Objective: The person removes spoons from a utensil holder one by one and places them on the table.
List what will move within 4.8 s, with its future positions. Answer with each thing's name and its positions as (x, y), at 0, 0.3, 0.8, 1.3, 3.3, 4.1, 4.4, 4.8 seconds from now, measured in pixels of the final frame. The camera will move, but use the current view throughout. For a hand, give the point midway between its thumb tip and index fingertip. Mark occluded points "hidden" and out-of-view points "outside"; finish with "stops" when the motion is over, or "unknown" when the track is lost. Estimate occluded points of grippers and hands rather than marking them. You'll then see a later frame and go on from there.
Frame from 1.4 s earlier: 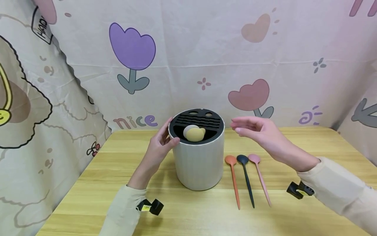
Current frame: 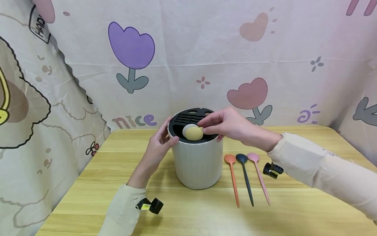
pale yellow plastic spoon: (202, 129) (202, 130) (198, 125) (197, 126) (218, 77) (225, 111) (233, 124) (244, 135)
right hand: (197, 130) (197, 134) (197, 130) (196, 126) (220, 67) (222, 110) (230, 123) (241, 135)

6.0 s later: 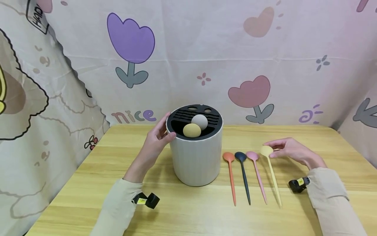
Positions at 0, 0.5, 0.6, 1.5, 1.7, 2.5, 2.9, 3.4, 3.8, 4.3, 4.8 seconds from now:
pale yellow plastic spoon: (266, 152) (266, 154) (266, 155) (266, 157) (266, 157) (266, 161) stops
right hand: (265, 151) (264, 155) (263, 155) (263, 157) (263, 156) (267, 134) (245, 139) (230, 129) (209, 115) (199, 119) (198, 122)

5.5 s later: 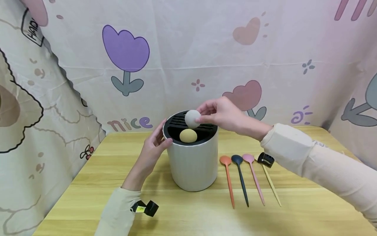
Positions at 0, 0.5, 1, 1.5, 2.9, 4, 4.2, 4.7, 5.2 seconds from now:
white plastic spoon: (193, 119) (199, 100) (202, 84) hidden (229, 140) (251, 147) (257, 148) (268, 154) (271, 159)
right hand: (192, 120) (197, 98) (201, 78) unknown

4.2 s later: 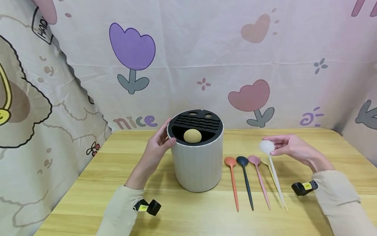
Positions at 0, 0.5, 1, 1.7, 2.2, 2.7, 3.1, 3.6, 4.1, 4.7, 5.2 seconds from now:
white plastic spoon: (267, 147) (279, 154) (281, 160) (279, 160) stops
right hand: (265, 148) (277, 156) (279, 160) (278, 158) (278, 156) (280, 145) (265, 131) (237, 138) (209, 129) (190, 136) (188, 130)

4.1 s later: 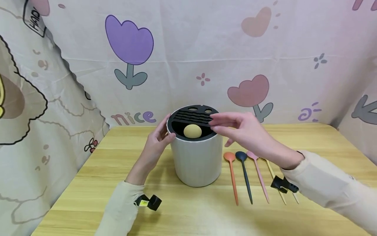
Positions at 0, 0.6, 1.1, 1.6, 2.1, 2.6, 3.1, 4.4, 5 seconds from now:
pale yellow plastic spoon: (193, 131) (192, 131) (190, 126) (188, 116) (190, 93) (200, 69) (207, 91) (239, 134) (247, 142)
right hand: (209, 125) (190, 132) (188, 127) (186, 113) (189, 88) (198, 61) (204, 81) (236, 135) (244, 142)

